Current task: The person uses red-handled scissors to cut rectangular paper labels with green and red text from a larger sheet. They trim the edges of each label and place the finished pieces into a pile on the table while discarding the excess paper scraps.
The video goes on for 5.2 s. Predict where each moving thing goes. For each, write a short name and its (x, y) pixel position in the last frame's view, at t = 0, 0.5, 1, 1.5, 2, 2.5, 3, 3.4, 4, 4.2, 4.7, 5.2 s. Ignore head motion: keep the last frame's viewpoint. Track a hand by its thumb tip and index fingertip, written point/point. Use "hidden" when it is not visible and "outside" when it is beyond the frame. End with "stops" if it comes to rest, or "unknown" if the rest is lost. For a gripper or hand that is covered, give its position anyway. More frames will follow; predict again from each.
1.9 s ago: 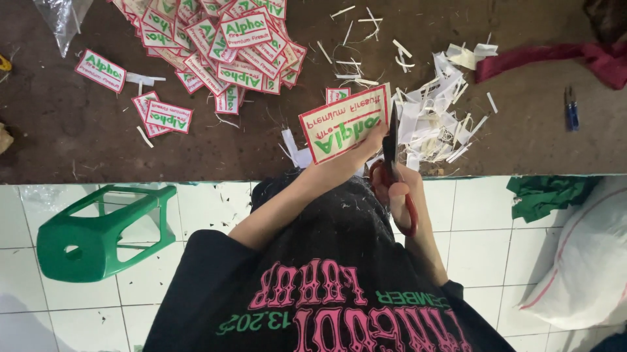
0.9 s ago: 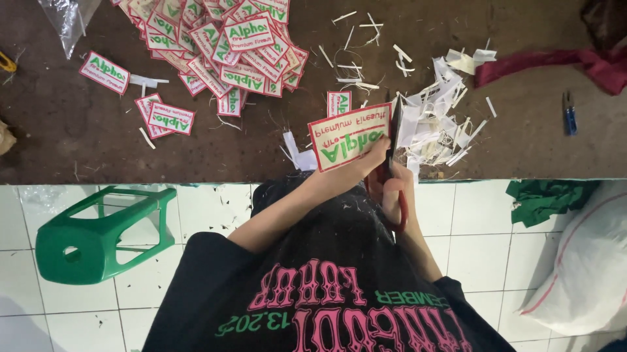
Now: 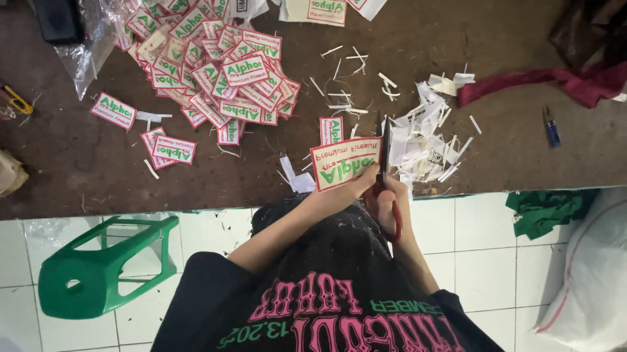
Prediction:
red-handled scissors: (382, 182) (381, 180) (384, 177) (381, 174) (397, 168) (392, 176) (391, 180) (376, 183) (392, 178) (398, 179) (396, 179) (393, 184)
red-bordered Alpha label: (347, 162) (341, 155) (346, 159) (355, 153) (359, 165) (356, 204) (347, 121) (339, 124) (330, 117) (334, 125) (333, 131) (329, 133)
left hand: (389, 174)/(382, 140) (382, 168)/(375, 132) (382, 169)/(375, 128) (338, 148)/(344, 112) (339, 161)/(314, 113) (351, 197)/(353, 186) (339, 127)/(345, 123) (356, 140)/(358, 138) (354, 140)/(350, 130) (364, 148)/(354, 132) (362, 156)/(360, 148) (362, 159)/(361, 151)
right hand: (384, 192)/(361, 203) (381, 178)/(363, 197) (390, 190)/(366, 197) (377, 175)/(366, 187) (360, 176)/(365, 158) (368, 185)/(365, 183) (390, 203)/(366, 187) (363, 198)/(361, 196) (376, 203)/(394, 184) (377, 201)/(405, 177) (371, 200)/(402, 177) (373, 207)/(399, 189)

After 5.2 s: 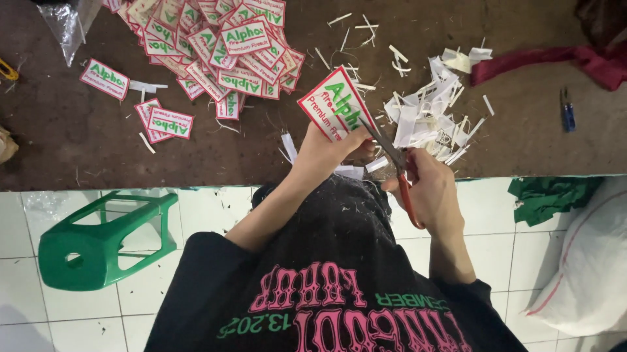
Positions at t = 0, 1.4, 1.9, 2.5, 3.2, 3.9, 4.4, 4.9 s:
red-handled scissors: (401, 164) (394, 166) (393, 165) (389, 167) (388, 162) (383, 162) stops
red-bordered Alpha label: (336, 107) (343, 120) (344, 119) (347, 132) (350, 136) (354, 143) stops
left hand: (371, 136)/(370, 127) (377, 142)/(376, 138) (363, 126)/(359, 116) (369, 139)/(367, 127) (363, 126)/(361, 125) (370, 132)/(366, 133) (357, 121)/(356, 118) (359, 121)/(356, 123)
right hand: (379, 188)/(406, 170) (371, 190)/(399, 175) (368, 187)/(400, 173) (364, 191)/(393, 173) (366, 188)/(391, 168) (353, 181)/(384, 166) stops

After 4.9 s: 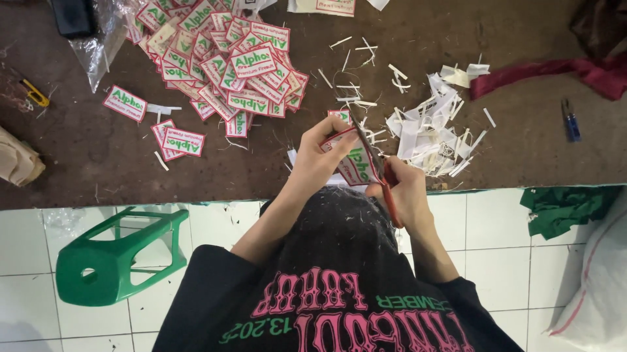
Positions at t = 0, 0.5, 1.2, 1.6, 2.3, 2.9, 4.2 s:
red-handled scissors: (381, 173) (380, 173) (382, 173) (382, 172) (381, 173) (389, 162) (379, 172)
red-bordered Alpha label: (351, 156) (352, 162) (355, 166) (354, 164) (356, 166) (250, 82) (253, 83)
red-bordered Alpha label: (339, 115) (339, 115) (339, 115) (339, 115) (339, 115) (339, 115) (314, 114)
left hand: (356, 136)/(354, 138) (362, 144)/(358, 145) (357, 140)/(358, 137) (353, 138)/(354, 138) (359, 139)/(360, 137) (279, 73)/(264, 60) (308, 123)/(312, 131)
right hand: (357, 195)/(384, 181) (363, 193)/(381, 183) (366, 196)/(379, 179) (364, 195)/(382, 184) (362, 186)/(366, 183) (384, 162)/(378, 183) (377, 170)/(369, 191)

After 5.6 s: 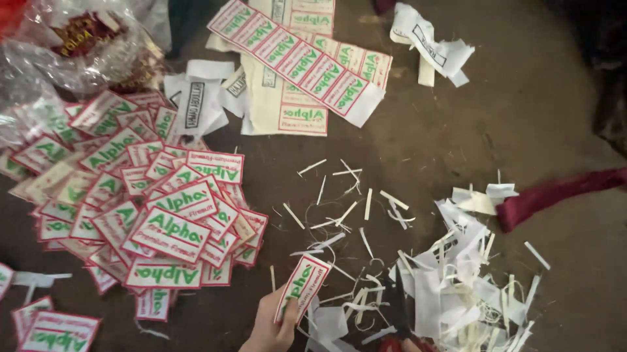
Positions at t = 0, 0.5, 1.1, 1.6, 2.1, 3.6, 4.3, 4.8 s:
red-handled scissors: hidden (405, 349) (395, 340) (385, 319) (401, 328) (395, 262) (369, 272) (373, 297)
red-bordered Alpha label: (303, 287) (291, 348) outside (309, 327) (304, 310) (340, 274) (293, 242) (323, 238)
left hand: (297, 300)/(303, 302) (293, 317)/(300, 312) (306, 318)/(307, 298) (309, 312)/(313, 299) (297, 316)/(304, 308) (344, 303)/(348, 280) (322, 240)/(323, 234) (357, 261)/(353, 254)

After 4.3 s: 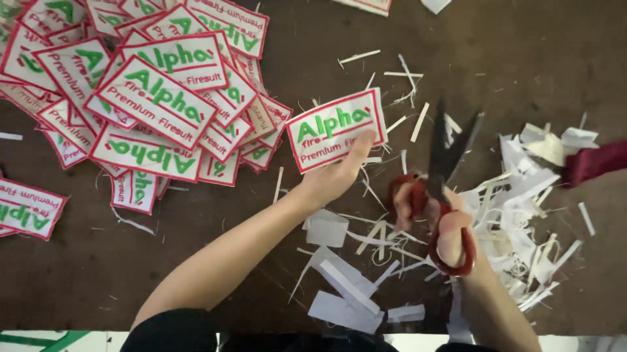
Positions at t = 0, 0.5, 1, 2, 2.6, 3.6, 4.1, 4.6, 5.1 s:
red-handled scissors: (436, 191) (457, 222) (490, 257) (498, 261) (489, 239) (498, 221) (504, 221) (495, 215) (503, 204)
red-bordered Alpha label: (336, 130) (394, 118) (423, 95) (432, 126) (424, 124) (442, 130) (442, 143) (447, 131) (448, 139)
left hand: (371, 139)/(374, 132) (433, 170)/(427, 160) (453, 154)/(446, 144) (489, 173)/(479, 168) (489, 172)/(477, 171) (493, 164)/(491, 149) (498, 176)/(481, 184) (492, 166)/(516, 128) (498, 166)/(501, 148)
right hand: (444, 200)/(403, 212) (487, 261)/(403, 223) outside/(413, 253) (559, 349)/(436, 270) (491, 256)/(450, 263) (521, 244)/(445, 254) (558, 257)/(446, 243) (451, 265)/(481, 204) (450, 223)/(514, 200)

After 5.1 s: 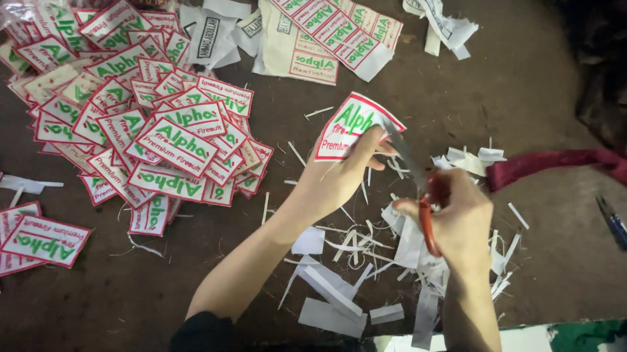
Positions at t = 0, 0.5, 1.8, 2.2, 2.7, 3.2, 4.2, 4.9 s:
red-handled scissors: (423, 186) (425, 193) (420, 193) (416, 195) (412, 197) (410, 194) stops
red-bordered Alpha label: (357, 128) (365, 127) (365, 134) (367, 124) (374, 135) (377, 130) (375, 129) (379, 133)
left hand: (381, 134)/(391, 133) (394, 143)/(390, 155) (398, 162)/(394, 173) (397, 139)/(387, 149) (408, 158)/(399, 142) (413, 151)/(416, 137) (411, 149)/(417, 139) (415, 159)/(417, 142)
right hand: (391, 204)/(432, 183) (399, 210)/(431, 192) (404, 218)/(428, 209) (402, 218)/(418, 204) (389, 224)/(411, 202) (379, 214)/(412, 190) (387, 214)/(404, 192) (387, 213)/(402, 192)

